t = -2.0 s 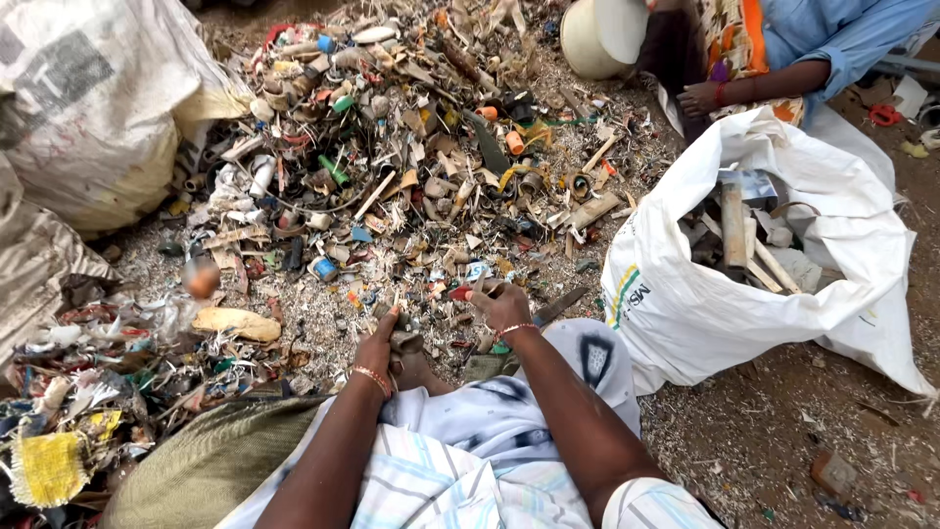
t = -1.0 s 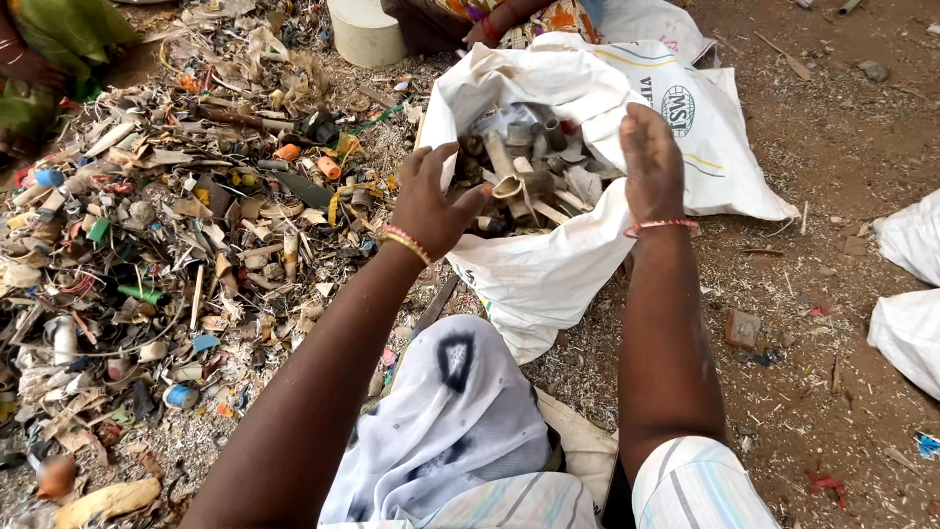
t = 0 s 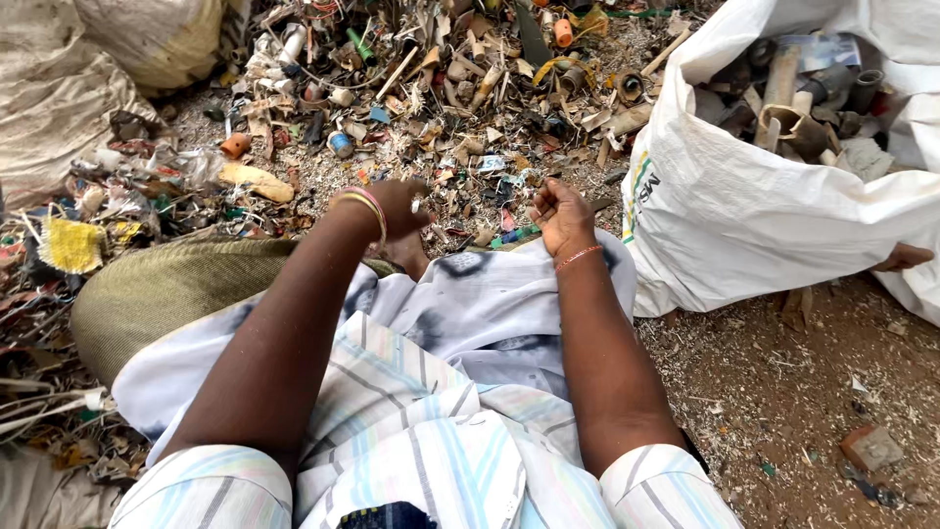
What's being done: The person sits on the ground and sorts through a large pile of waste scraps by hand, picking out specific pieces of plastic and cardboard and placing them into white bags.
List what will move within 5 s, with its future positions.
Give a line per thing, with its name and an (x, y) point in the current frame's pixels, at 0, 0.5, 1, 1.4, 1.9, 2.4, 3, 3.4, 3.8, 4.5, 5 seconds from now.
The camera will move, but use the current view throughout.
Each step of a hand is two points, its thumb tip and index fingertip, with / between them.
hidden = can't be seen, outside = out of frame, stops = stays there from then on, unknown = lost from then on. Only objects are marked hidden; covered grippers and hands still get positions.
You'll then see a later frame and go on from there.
white wrapper scrap with blue letters: (491, 163) (491, 163) (491, 163) (491, 163) (491, 163) (491, 163) (491, 163) (491, 163) (487, 124) (486, 94) (482, 116)
left hand: (433, 221)/(427, 190) (365, 232)/(352, 216) (360, 239)/(341, 222) (322, 242)/(308, 223) (263, 149)/(243, 143) (287, 163)/(273, 161) (381, 247)/(376, 243) (462, 194)/(452, 157) (474, 213)/(483, 184) (461, 172)/(469, 160) (498, 204)/(497, 166)
right hand: (551, 177)/(550, 179) (551, 186)/(550, 181) (550, 190)/(549, 184) (543, 183)/(542, 178) (551, 197)/(548, 194) (526, 188)/(523, 186) (540, 117)/(543, 119) (528, 194)/(548, 150) (506, 192)/(495, 171) (499, 154)/(499, 154) (532, 156)/(529, 153)

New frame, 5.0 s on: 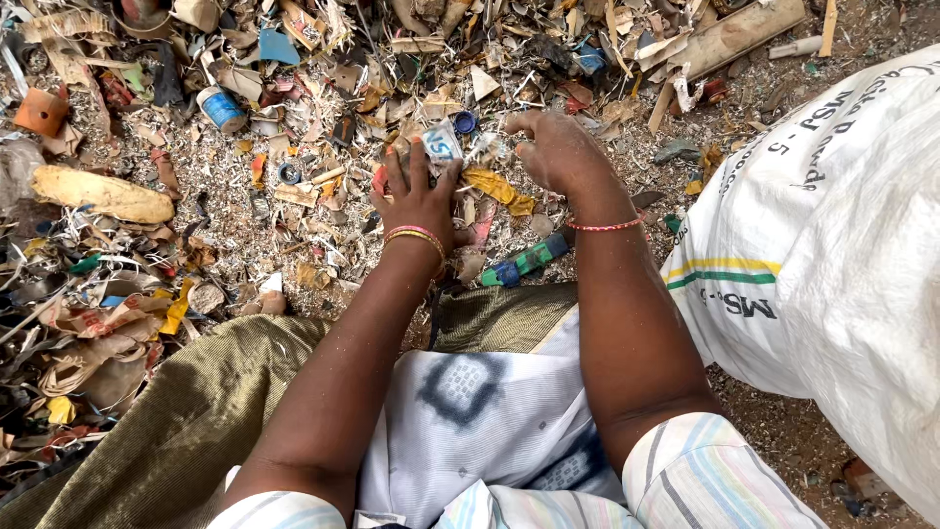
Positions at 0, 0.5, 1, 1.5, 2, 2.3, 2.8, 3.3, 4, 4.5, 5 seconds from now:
bunch of grey and beige plastic scraps: hidden hidden hidden (493, 158) hidden hidden hidden hidden (491, 149) (494, 144) (494, 114)
white wrapper scrap with blue letters: (441, 143) (410, 162) hidden hidden hidden hidden hidden hidden hidden hidden hidden
left hand: (473, 243)/(458, 163) (409, 215)/(399, 182) (376, 184)/(378, 175) (368, 188)/(357, 174) (422, 225)/(391, 192) (429, 142)/(409, 84) (428, 183)/(429, 182) (451, 172)/(445, 160) (411, 99)/(380, 54) (432, 136)/(430, 130) (438, 118)/(443, 107)
right hand: (522, 152)/(512, 133) (504, 159)/(502, 133) (497, 167)/(496, 151) (496, 158)/(491, 152) (510, 144)/(510, 119) (515, 142)/(514, 118) (512, 136)/(511, 115) (489, 151)/(477, 122) (488, 131)/(491, 124) (498, 112)/(496, 91) (487, 117)/(499, 66)

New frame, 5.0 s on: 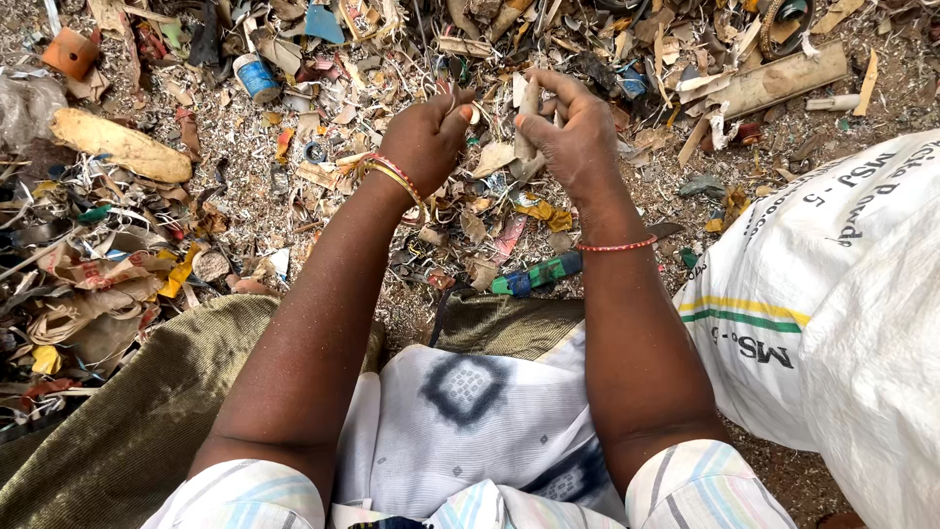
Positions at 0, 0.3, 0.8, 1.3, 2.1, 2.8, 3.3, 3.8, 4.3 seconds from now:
bunch of grey and beige plastic scraps: (526, 118) (529, 118) (531, 120) (558, 122) (579, 120) (564, 120) (561, 132) (533, 140) (539, 143)
off-white plastic shard: (492, 157) (492, 157) (492, 157) (492, 157) (492, 157) (522, 109) (564, 127) hidden hidden
left hand: (470, 114)/(474, 103) (455, 133)/(458, 114) (460, 99)/(451, 113) (543, 99)/(540, 82) (473, 140)/(466, 133) (502, 105)/(499, 107) (407, 150)/(403, 132) (394, 75)/(386, 57) (464, 211)/(470, 187)
right hand: (520, 120)/(538, 70) (528, 130)/(552, 60) (532, 115)/(530, 76) (604, 57)/(530, 86) (594, 74)/(567, 70) (580, 71)/(550, 74) (606, 71)/(564, 66) (520, 125)/(520, 107) (549, 107)/(545, 76)

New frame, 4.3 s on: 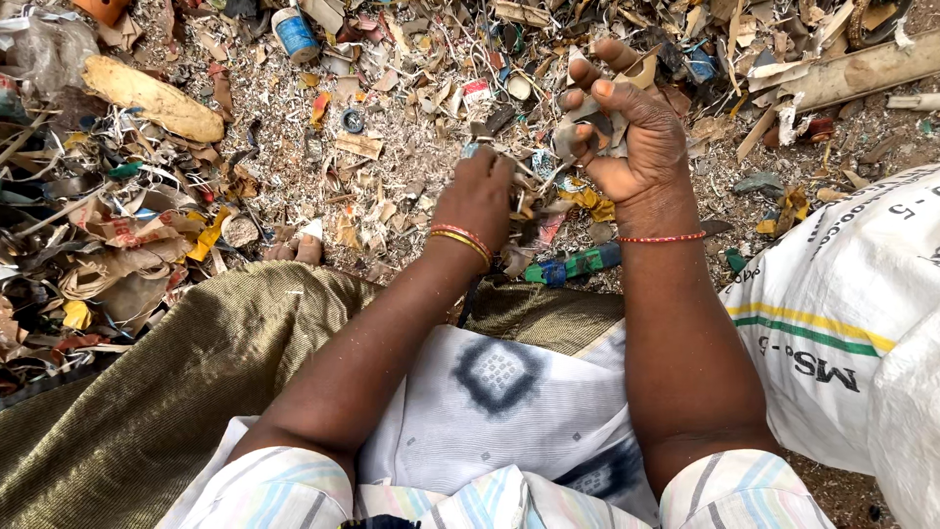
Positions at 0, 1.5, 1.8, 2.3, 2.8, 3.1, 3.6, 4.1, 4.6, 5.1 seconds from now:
bunch of grey and beige plastic scraps: (590, 125) (676, 99) (677, 94) (651, 103) (603, 119) (566, 144) (703, 114) (750, 84) (749, 84) (743, 81)
left hand: (498, 192)/(506, 167) (470, 157)/(472, 154) (518, 98)/(513, 92) (526, 125)/(535, 109) (475, 144)/(472, 151) (537, 118)/(532, 113) (541, 106)/(536, 90) (642, 69)/(672, 22) (507, 128)/(521, 106) (652, 76)/(691, 23)
right hand: (607, 87)/(605, 52) (699, 51)/(711, 39) (697, 52)/(708, 41) (668, 69)/(677, 61) (598, 97)/(597, 83) (581, 101)/(554, 99) (730, 86)/(742, 82) (787, 56)/(798, 55) (792, 54)/(800, 47) (785, 51)/(788, 45)

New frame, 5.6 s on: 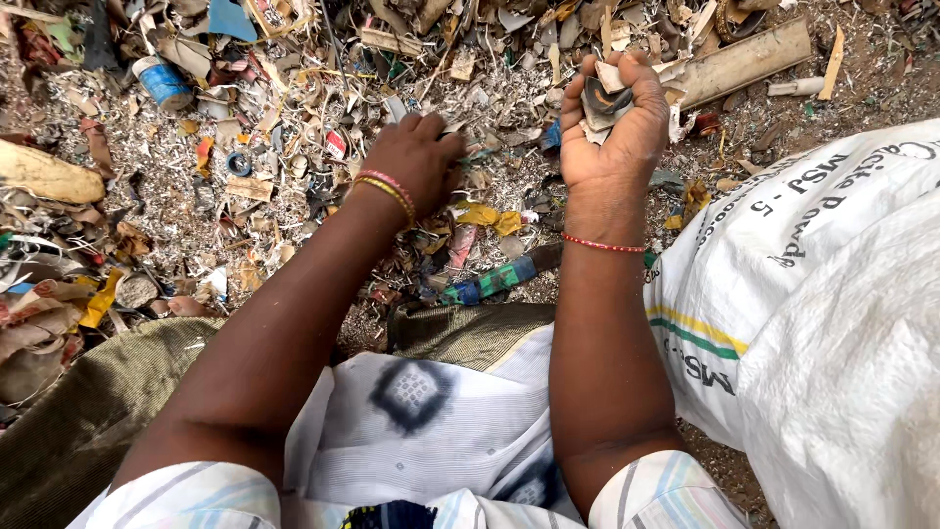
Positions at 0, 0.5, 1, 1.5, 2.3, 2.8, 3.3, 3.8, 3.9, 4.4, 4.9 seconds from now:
bunch of grey and beige plastic scraps: (604, 100) (492, 149) (454, 151) (428, 158) (467, 142) (434, 165) (515, 123) (461, 140) (465, 142) (552, 109) (544, 127)
left hand: (456, 171)/(455, 151) (380, 206)/(386, 174) (352, 194)/(373, 192) (387, 181)/(369, 184) (403, 194)/(395, 192) (379, 156)/(374, 133) (399, 133)/(409, 116) (420, 152)/(414, 134) (439, 153)/(434, 115) (453, 152)/(455, 138) (464, 194)/(448, 201)
right hand: (631, 62)/(637, 53) (469, 160)/(465, 139) (410, 174)/(424, 149) (394, 180)/(396, 152) (441, 136)/(444, 115) (404, 161)/(406, 142) (523, 80)/(513, 67) (415, 145)/(419, 101) (428, 133)/(440, 102) (605, 65)/(569, 66) (615, 88)/(563, 97)

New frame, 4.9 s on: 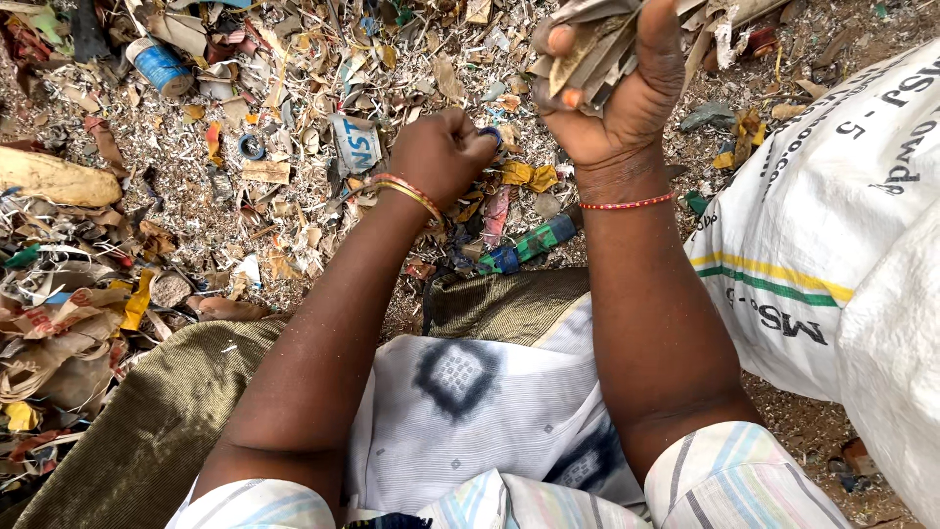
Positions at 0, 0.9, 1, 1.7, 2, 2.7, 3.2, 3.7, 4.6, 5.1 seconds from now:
bunch of grey and beige plastic scraps: (595, 51) (517, 75) (516, 65) (504, 85) (527, 77) (526, 72) (527, 74) (500, 80) (568, 48) (562, 49)
left hand: (486, 144)/(468, 153) (468, 23)/(476, 29) (440, 36)/(461, 16) (485, 56)/(462, 6) (456, 154)/(450, 92) (407, 147)/(413, 110) (389, 135)/(381, 138) (439, 65)/(439, 52) (464, 180)/(450, 175) (470, 168)/(453, 161)
right hand: (676, 2)/(618, 14) (516, 25)/(496, 23) (511, 14)/(502, 13) (507, 29)/(473, 38) (519, 24)/(509, 25) (520, 28)/(511, 17) (527, 24)/(511, 22) (486, 78)/(472, 38) (605, 3)/(579, 3) (590, 0)/outside

